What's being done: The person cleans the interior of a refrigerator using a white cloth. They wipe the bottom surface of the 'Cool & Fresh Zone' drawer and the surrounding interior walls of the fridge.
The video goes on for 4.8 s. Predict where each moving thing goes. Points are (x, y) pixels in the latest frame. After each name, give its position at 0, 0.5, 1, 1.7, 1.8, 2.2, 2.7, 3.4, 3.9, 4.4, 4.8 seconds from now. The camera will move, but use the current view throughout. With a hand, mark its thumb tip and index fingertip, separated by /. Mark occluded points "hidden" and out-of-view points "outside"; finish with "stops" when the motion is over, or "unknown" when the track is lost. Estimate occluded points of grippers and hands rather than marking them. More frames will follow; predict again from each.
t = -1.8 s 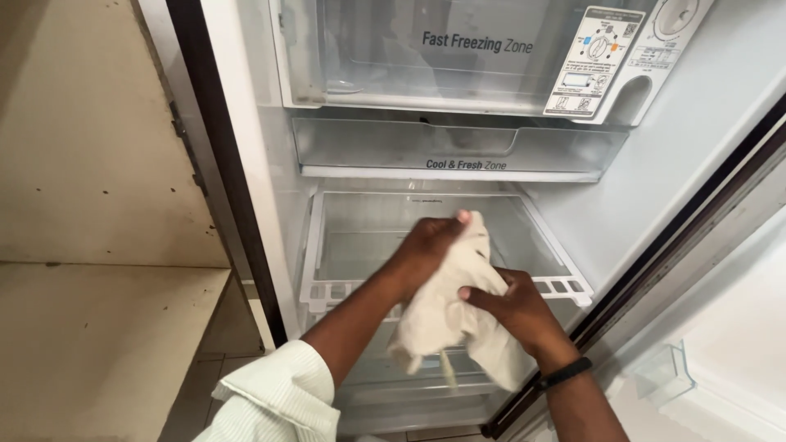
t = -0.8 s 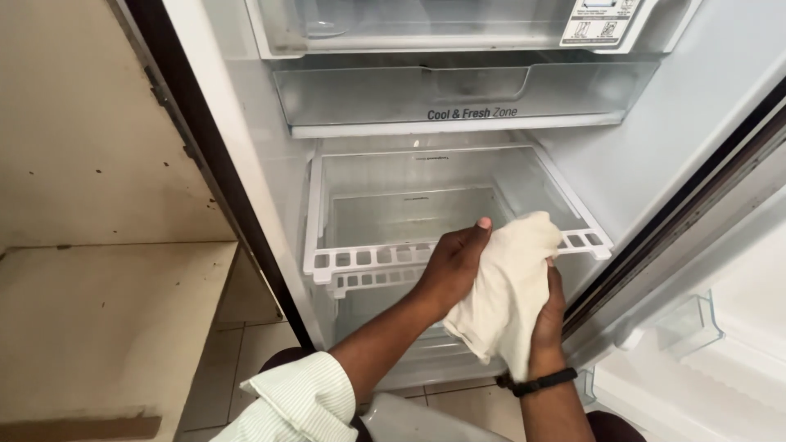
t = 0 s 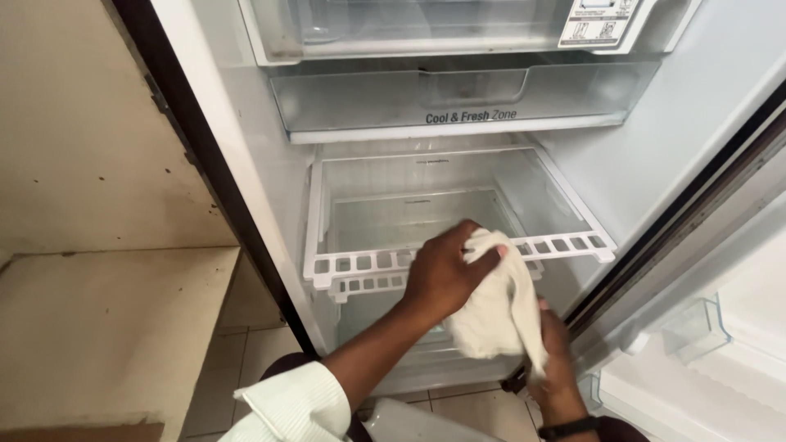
white cloth: (497, 304) (529, 343) (513, 343) (486, 209) (468, 214) (423, 235) (421, 242) (441, 246) (486, 258) (504, 191) (421, 219)
left hand: (509, 258)/(489, 244) (517, 262)/(529, 277) (451, 212)/(440, 192) (386, 215)/(363, 186) (385, 216)/(362, 188) (386, 217)/(362, 187) (389, 216)/(365, 187) (389, 216)/(366, 187) (395, 215)/(372, 189) (390, 226)/(366, 196) (389, 228)/(366, 196)
right hand: (540, 307)/(523, 295) (582, 325)/(542, 291) (549, 315)/(511, 291) (437, 235)/(420, 227) (427, 219)/(414, 213) (418, 225)/(408, 218) (430, 222)/(416, 218) (426, 259)/(412, 254) (452, 279)/(451, 249) (453, 220)/(474, 186) (451, 235)/(459, 205)

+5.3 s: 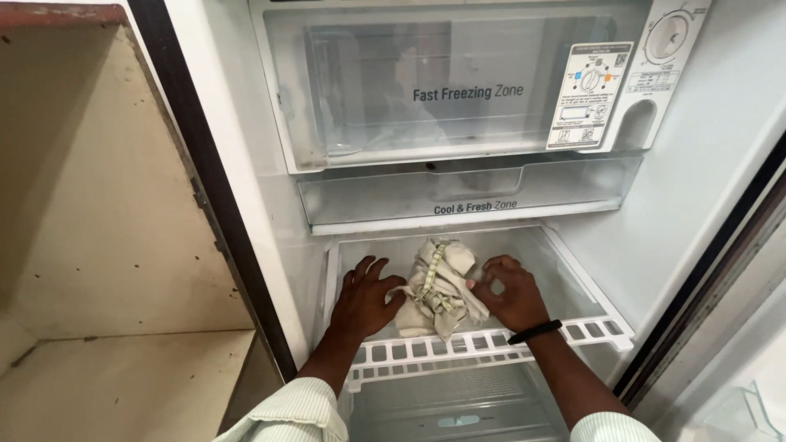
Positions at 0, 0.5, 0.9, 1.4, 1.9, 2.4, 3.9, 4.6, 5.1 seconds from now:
white cloth: (440, 289) (442, 293) (437, 294) (443, 290) (445, 292) (441, 301) (451, 289) (449, 312) (452, 302)
left hand: (400, 299)/(402, 279) (426, 318)/(427, 289) (415, 312)/(423, 287) (401, 301)/(410, 287) (396, 302)/(415, 283) (405, 300)/(413, 286) (414, 291)/(409, 284) (423, 314)/(418, 290) (420, 310)/(411, 294)
right hand: (468, 289)/(478, 277) (459, 304)/(469, 294) (450, 308)/(451, 280) (473, 280)/(485, 291) (460, 291)/(467, 254) (470, 284)/(478, 289) (480, 273)/(498, 272) (464, 290)/(467, 267) (472, 279)/(483, 265)

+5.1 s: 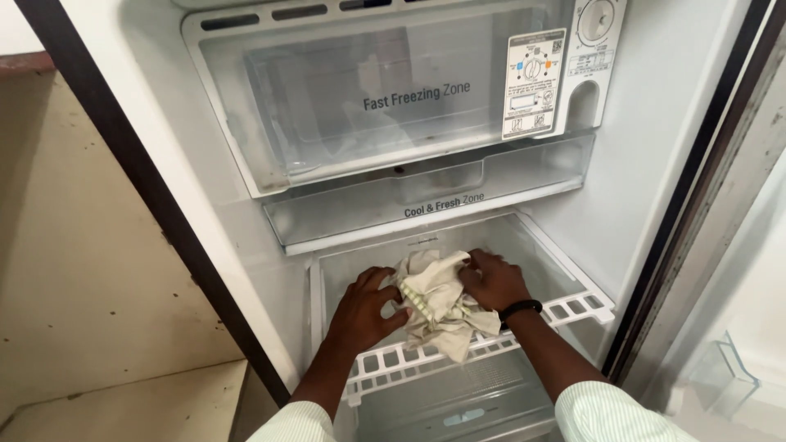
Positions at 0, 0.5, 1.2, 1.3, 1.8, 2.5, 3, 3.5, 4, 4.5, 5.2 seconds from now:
white cloth: (440, 302) (430, 280) (431, 276) (431, 280) (436, 297) (427, 290) (432, 303) (359, 278) (397, 285) (419, 294) (409, 300)
left hand: (408, 316)/(397, 301) (410, 328)/(397, 308) (410, 324)/(407, 288) (412, 325)/(406, 280) (419, 331)/(412, 289) (383, 316)/(393, 298) (419, 339)/(412, 275) (371, 298)/(350, 296) (379, 306)/(375, 290) (383, 304)/(389, 277) (396, 298)/(380, 264)
right hand: (456, 276)/(466, 261) (461, 282)/(470, 254) (466, 273)/(472, 251) (456, 278)/(463, 252) (462, 293)/(449, 279) (451, 284)/(457, 256) (450, 301)/(447, 280) (464, 266)/(470, 265) (467, 267)/(472, 271) (442, 321)/(441, 269) (447, 299)/(449, 269)

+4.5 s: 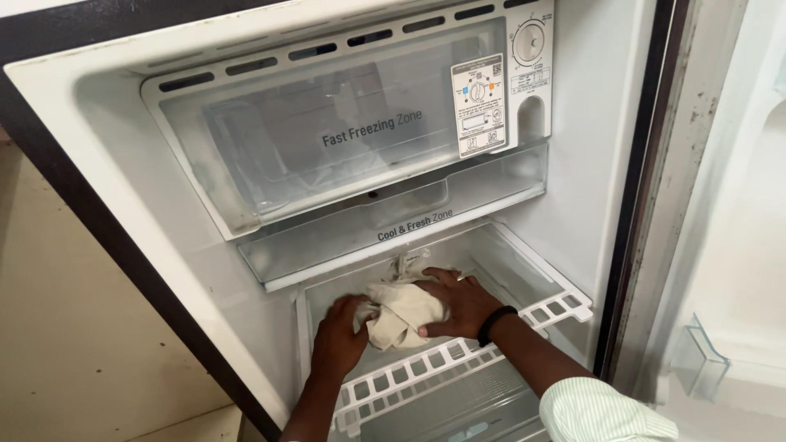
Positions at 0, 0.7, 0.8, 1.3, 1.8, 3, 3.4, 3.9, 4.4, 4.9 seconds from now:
white cloth: (399, 309) (390, 316) (388, 313) (404, 305) (402, 292) (375, 289) (414, 308) (402, 307) (394, 290) (465, 256)
left hand: (365, 324)/(368, 296) (376, 316)/(358, 284) (381, 327)/(374, 298) (386, 324)/(379, 302) (385, 317)/(366, 287) (385, 315)/(350, 275) (397, 331)/(383, 290) (386, 318)/(347, 278) (374, 318)/(361, 288) (374, 310)/(356, 286)
right hand: (423, 335)/(419, 282) (427, 312)/(427, 281) (428, 304)/(430, 277) (424, 314)/(423, 279) (434, 306)/(434, 283) (435, 286)/(442, 268) (424, 321)/(428, 271) (432, 293)/(435, 266) (433, 292)/(440, 269) (439, 297)/(453, 267)

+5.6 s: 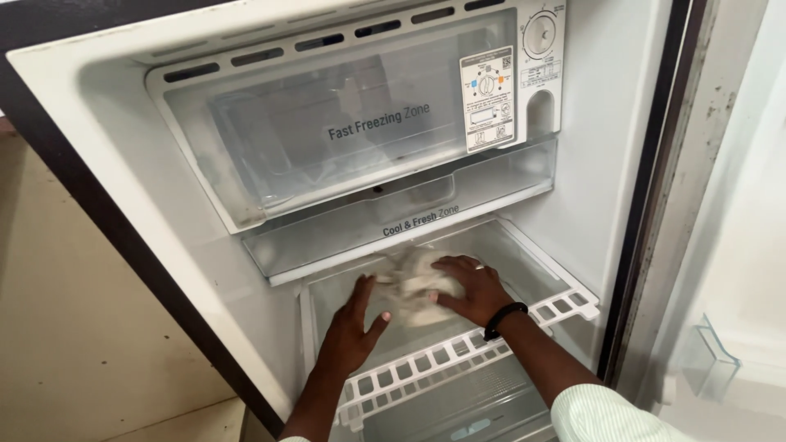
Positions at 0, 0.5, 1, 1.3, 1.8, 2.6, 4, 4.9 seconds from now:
white cloth: (420, 286) (421, 292) (382, 302) (433, 294) (385, 293) (406, 296) (372, 311) (411, 303)
left hand: (387, 310)/(370, 274) (385, 308)/(347, 271) (370, 310)/(355, 289) (383, 311)/(373, 282) (378, 312)/(348, 276) (383, 313)/(356, 272) (375, 310)/(346, 291) (384, 312)/(363, 282)
right hand: (433, 299)/(435, 267) (445, 285)/(444, 273) (445, 273)/(453, 262) (434, 303)/(445, 266) (454, 267)/(465, 239) (443, 277)/(450, 248) (445, 284)/(453, 261) (435, 294)/(441, 257)

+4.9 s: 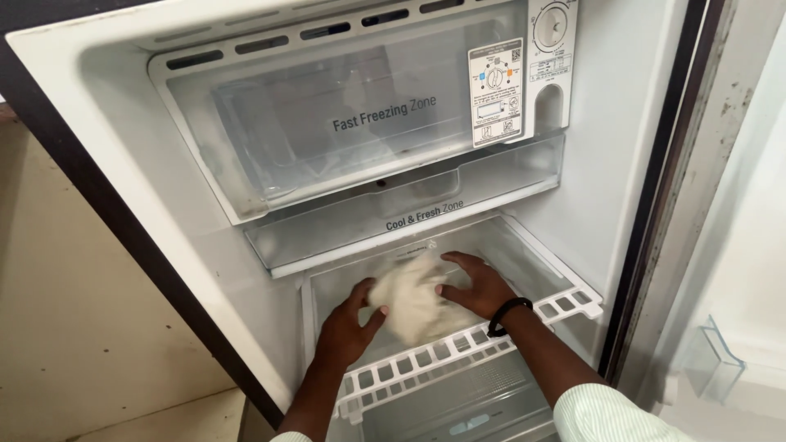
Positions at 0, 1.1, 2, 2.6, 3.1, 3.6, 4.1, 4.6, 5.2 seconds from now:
white cloth: (413, 300) (422, 288) (480, 253) (479, 250) (530, 284) (513, 267) (507, 268) (509, 275) (507, 268)
left hand: (385, 308)/(365, 278) (383, 307)/(373, 281) (391, 300)/(365, 276) (393, 295)/(371, 272) (430, 356)/(411, 313) (398, 353)/(409, 310) (393, 348)/(405, 312) (392, 350)/(405, 319) (389, 343)/(404, 311)
right hand: (438, 292)/(444, 255) (430, 313)/(434, 267) (435, 250)/(459, 216) (454, 259)/(450, 235) (528, 348)/(511, 298) (522, 311)/(500, 281) (533, 311)/(499, 285) (534, 321)/(498, 293) (534, 312)/(499, 282)

